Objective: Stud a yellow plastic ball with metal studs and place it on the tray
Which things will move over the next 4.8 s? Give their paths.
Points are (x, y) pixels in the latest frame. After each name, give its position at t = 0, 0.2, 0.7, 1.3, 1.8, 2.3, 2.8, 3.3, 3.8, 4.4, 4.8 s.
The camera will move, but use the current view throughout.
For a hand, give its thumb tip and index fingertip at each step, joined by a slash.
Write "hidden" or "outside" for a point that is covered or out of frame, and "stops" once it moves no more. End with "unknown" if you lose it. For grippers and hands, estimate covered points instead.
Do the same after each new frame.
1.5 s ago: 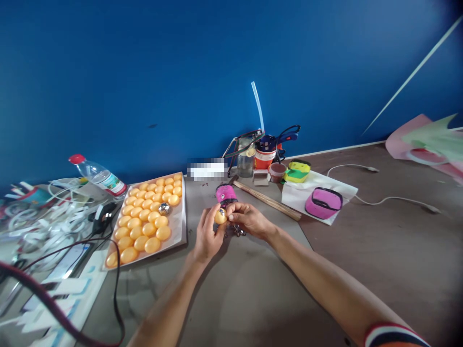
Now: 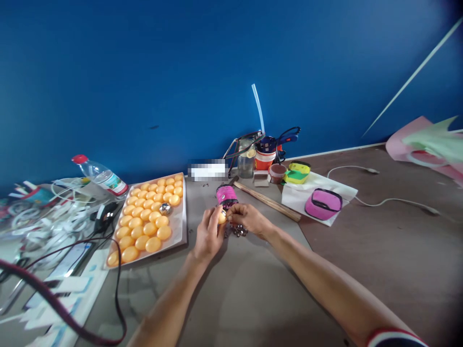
right hand: (228, 219)/(228, 219) (228, 218)/(228, 218) (226, 214)/(231, 215) (230, 223)/(228, 220) (232, 222)/(229, 222) (234, 213)/(228, 215) (233, 210)/(227, 211) (227, 214)/(225, 211) (224, 215)/(228, 217) (233, 213)/(233, 209) (229, 207)/(226, 209)

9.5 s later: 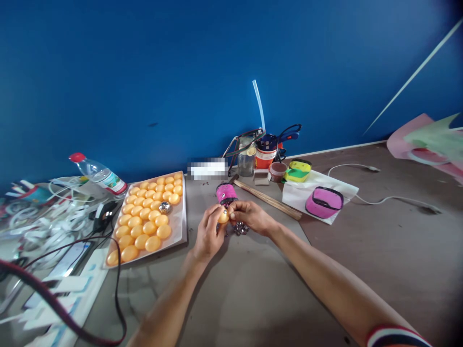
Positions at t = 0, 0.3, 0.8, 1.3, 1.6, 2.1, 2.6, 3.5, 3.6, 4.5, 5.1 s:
yellow plastic ball: (224, 217) (224, 217) (224, 217) (223, 216) (222, 215) (220, 214) (221, 216) (223, 218) (223, 217) (216, 215) (204, 208)
left hand: (224, 221)/(225, 208) (223, 221)/(225, 208) (222, 221)/(227, 208) (228, 223)/(224, 208) (225, 222)/(223, 209) (223, 221)/(217, 204) (229, 220)/(218, 203) (228, 221)/(218, 203) (229, 221)/(218, 203) (224, 217)/(217, 204) (210, 209)/(203, 201)
right hand: (229, 215)/(231, 216) (228, 216)/(230, 216) (226, 215)/(231, 216) (235, 205)/(236, 210) (235, 205)/(236, 211) (234, 208)/(233, 211) (233, 209)/(232, 211) (226, 219)/(221, 212) (226, 220)/(221, 213) (229, 215)/(226, 210) (221, 243)/(214, 232)

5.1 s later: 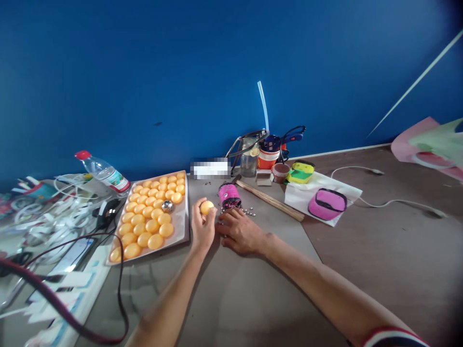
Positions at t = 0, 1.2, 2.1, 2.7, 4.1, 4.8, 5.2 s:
yellow plastic ball: (207, 207) (220, 210) (218, 218) (218, 218) (219, 210) (220, 211) (222, 213)
left hand: (212, 208)/(206, 199) (225, 214)/(220, 202) (230, 217)/(228, 212) (229, 216)/(227, 213) (225, 214)/(220, 202) (226, 215)/(221, 202) (228, 217)/(223, 204)
right hand: (222, 241)/(216, 231) (232, 221)/(232, 223) (235, 212)/(229, 214) (230, 211)/(229, 216) (234, 208)/(235, 207) (234, 210)/(234, 208) (233, 212)/(233, 212)

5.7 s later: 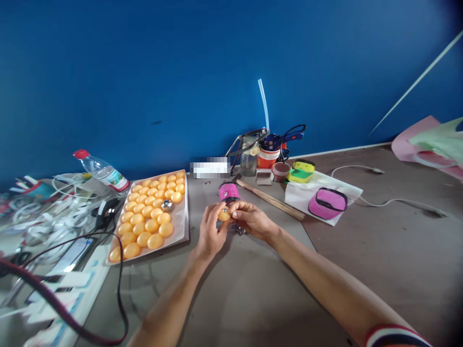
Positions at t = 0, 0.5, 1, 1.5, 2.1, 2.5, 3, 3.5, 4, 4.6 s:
right hand: (233, 215)/(233, 213) (232, 214)/(232, 213) (231, 214)/(232, 215) (231, 214)/(232, 215) (230, 215)/(232, 216) (231, 216)/(233, 216) (231, 217)/(231, 216) (228, 215)/(233, 214) (234, 209)/(233, 209) (231, 224)/(229, 223)

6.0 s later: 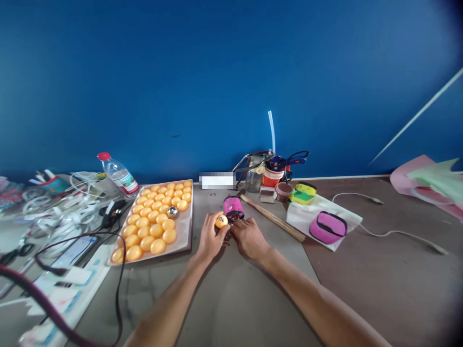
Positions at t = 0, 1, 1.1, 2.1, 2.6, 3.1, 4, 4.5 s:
yellow plastic ball: (221, 222) (222, 223) (222, 223) (227, 225) stops
left hand: (224, 225)/(223, 215) (228, 226)/(224, 217) (229, 226)/(223, 218) (232, 229)/(230, 218) stops
right hand: (233, 233)/(232, 235) (237, 225)/(231, 226) (237, 226)/(231, 226) (236, 224)/(237, 224) (234, 225)/(236, 227) stops

